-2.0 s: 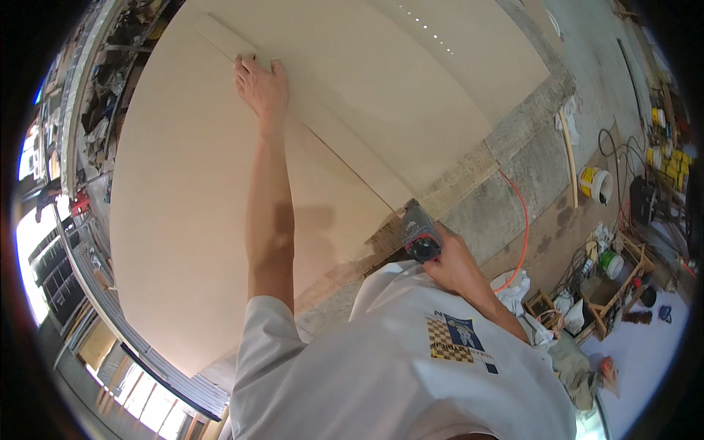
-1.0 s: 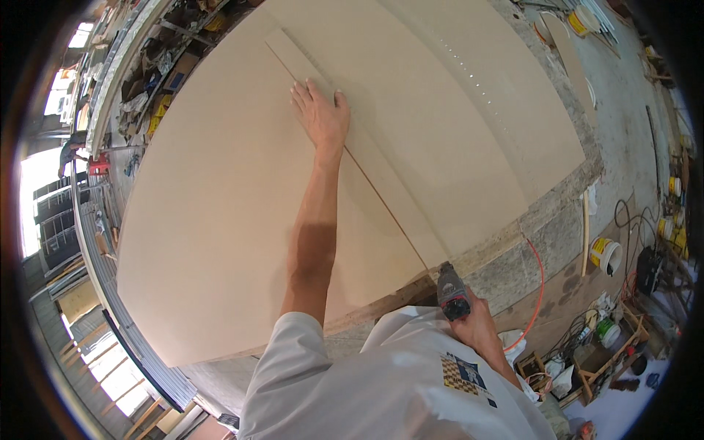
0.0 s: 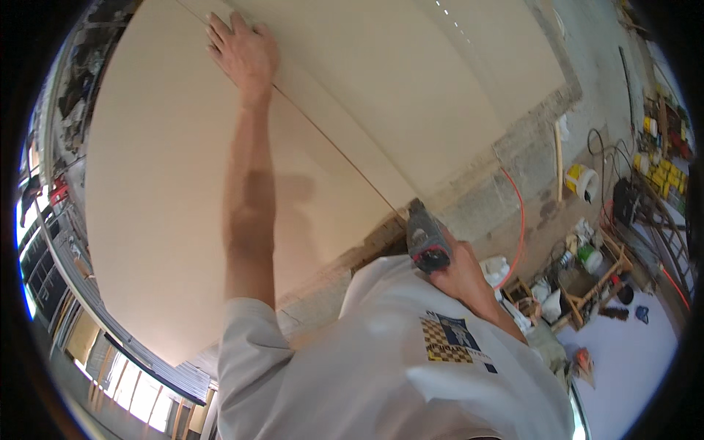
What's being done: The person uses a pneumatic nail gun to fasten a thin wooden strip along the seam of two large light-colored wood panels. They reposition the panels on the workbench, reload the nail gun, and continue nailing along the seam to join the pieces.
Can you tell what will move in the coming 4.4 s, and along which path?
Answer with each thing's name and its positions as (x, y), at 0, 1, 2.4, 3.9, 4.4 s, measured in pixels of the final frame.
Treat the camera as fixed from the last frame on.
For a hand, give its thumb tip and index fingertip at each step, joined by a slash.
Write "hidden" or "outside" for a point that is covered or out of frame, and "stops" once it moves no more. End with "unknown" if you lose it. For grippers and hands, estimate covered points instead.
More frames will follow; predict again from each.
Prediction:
pneumatic nail gun with orange hose: (427, 239) (435, 228) (424, 230) (346, 74) (357, 88)
thin wooden strip: (303, 93) (305, 103) (310, 101) (296, 69) (293, 69)
left hand: (255, 25)/(234, 12) (252, 24)/(246, 5) (276, 47)/(251, 32) (285, 45)/(262, 27) (280, 46)/(261, 27)
right hand: (429, 265)/(439, 225) (440, 255)/(440, 229) (422, 254)/(427, 233) (332, 83)/(342, 86) (342, 100)/(348, 98)

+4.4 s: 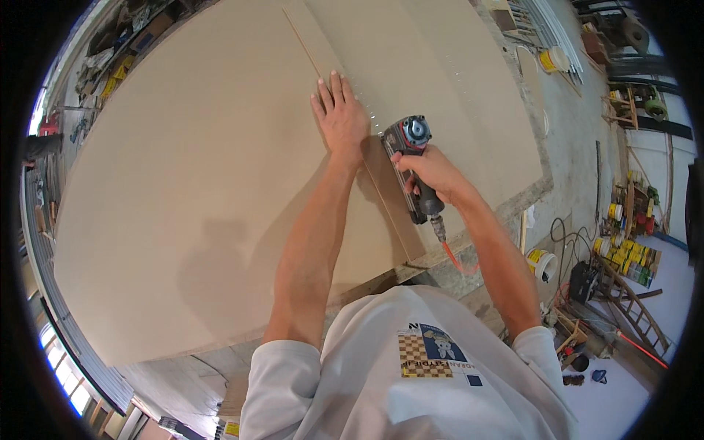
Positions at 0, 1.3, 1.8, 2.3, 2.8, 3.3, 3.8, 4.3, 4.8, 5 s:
pneumatic nail gun with orange hose: (411, 159) (414, 159) (428, 195) (428, 195) (431, 197) (434, 209) (435, 211) (436, 216) (435, 228) (435, 234)
thin wooden strip: (354, 123) (358, 124) (359, 129) (363, 132) (363, 133) (365, 137) (364, 135) (360, 133) (362, 137) (362, 140)
right hand: (399, 165)/(401, 164) (402, 165)/(404, 165) (416, 198)/(419, 201) (417, 202)/(417, 200) (420, 201)/(421, 203) (424, 216)/(420, 211) (425, 219)/(426, 222) (425, 228)/(430, 234) (428, 246)/(432, 247) (428, 252)/(430, 246)

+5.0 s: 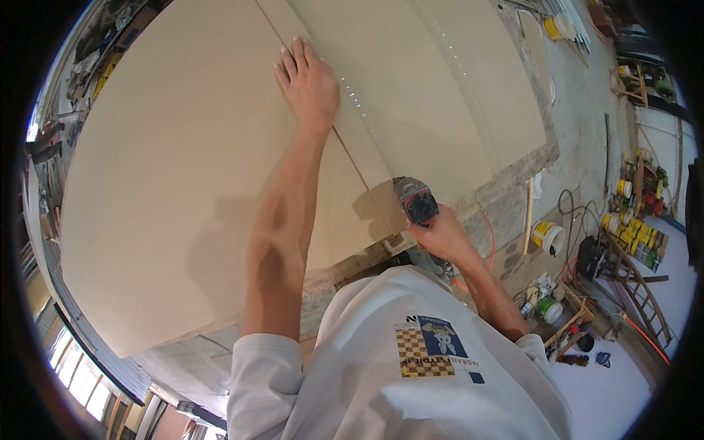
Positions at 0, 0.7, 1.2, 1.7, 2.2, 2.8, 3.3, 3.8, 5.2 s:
pneumatic nail gun with orange hose: (417, 205) (419, 225) (420, 239) (419, 244) (423, 246) (472, 255) (539, 217) (562, 207) (561, 144)
thin wooden strip: (331, 102) (325, 109) (321, 112) (319, 112) (322, 113) (333, 107) (352, 102) (496, 85) (512, 83)
large light wood panel: (192, 165) (192, 165) (192, 165) (192, 165) (192, 165) (192, 165) (192, 165) (192, 165) (222, 175)
left hand: (318, 61)/(305, 41) (316, 63)/(305, 43) (314, 62)/(302, 42) (316, 63)/(304, 43) (314, 62)/(302, 42) (319, 60)/(302, 40) (377, 62)/(354, 38) (515, 72)/(507, 51) (421, 180)/(388, 168)
right hand: (409, 225)/(412, 218) (419, 250)/(420, 235) (425, 260)/(425, 244) (427, 269)/(429, 252) (427, 267)/(429, 251) (467, 267)/(471, 264) (527, 218)/(526, 215) (551, 209)/(549, 205) (539, 147)/(548, 140)

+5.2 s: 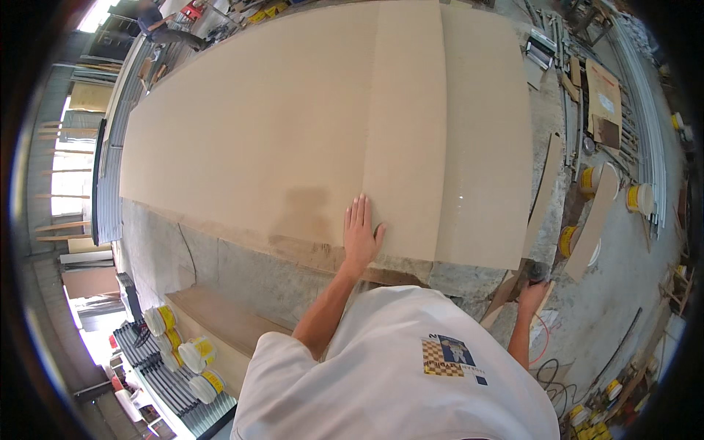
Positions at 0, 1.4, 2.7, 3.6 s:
pneumatic nail gun with orange hose: (533, 275) hidden hidden (356, 368)
large light wood panel: (280, 137) (221, 154) (209, 164) (222, 179)
left hand: (384, 223)/(365, 197) (309, 267)/(299, 248) (196, 214)/(204, 214) (196, 247)/(202, 244)
right hand: (529, 280)/(544, 279) (462, 193)/(477, 196) (438, 257)/(456, 268) (255, 275)/(265, 269)

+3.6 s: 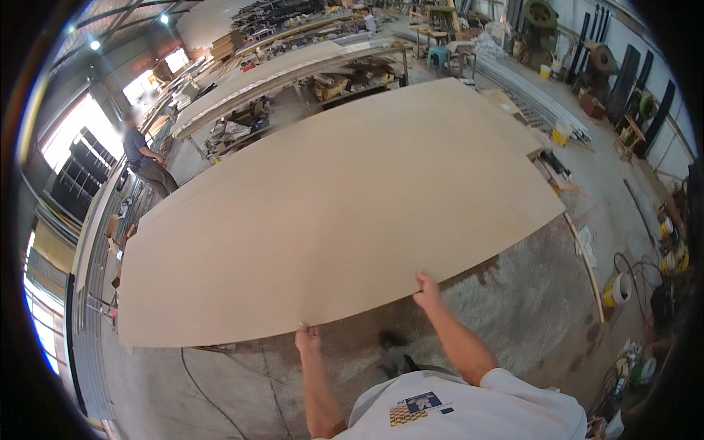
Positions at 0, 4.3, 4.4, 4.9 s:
large light wood panel: (330, 214) (247, 193) (243, 192) (237, 220)
left hand: (307, 316)/(311, 314) (324, 205)/(309, 207) (318, 221)/(302, 211) (283, 214)/(270, 218)
right hand: (426, 263)/(426, 261) (317, 109)/(323, 110) (305, 110)/(310, 111) (290, 118)/(298, 114)

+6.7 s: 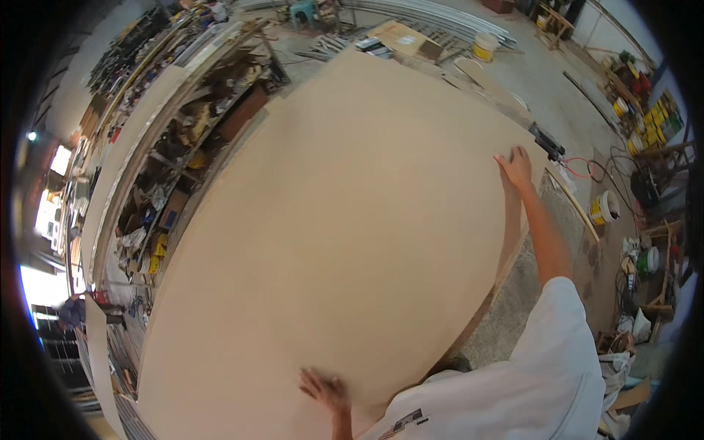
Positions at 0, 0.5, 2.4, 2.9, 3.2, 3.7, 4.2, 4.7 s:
large light wood panel: (324, 264) (343, 217) (325, 261) (331, 261) (338, 229) (356, 181) (341, 171) (361, 144)
left hand: (335, 377)/(311, 369) (387, 310)/(365, 290) (408, 379)/(386, 362) (406, 372)/(387, 351) (410, 270)/(393, 246) (315, 105)/(295, 102) (295, 92)/(286, 96) (283, 100)/(276, 105)
right hand: (497, 158)/(516, 147) (487, 120)/(497, 117) (462, 141)/(468, 131) (504, 179)/(516, 166) (514, 171)/(527, 167) (517, 183)/(527, 187) (526, 181)/(539, 188) (520, 186)/(534, 197)

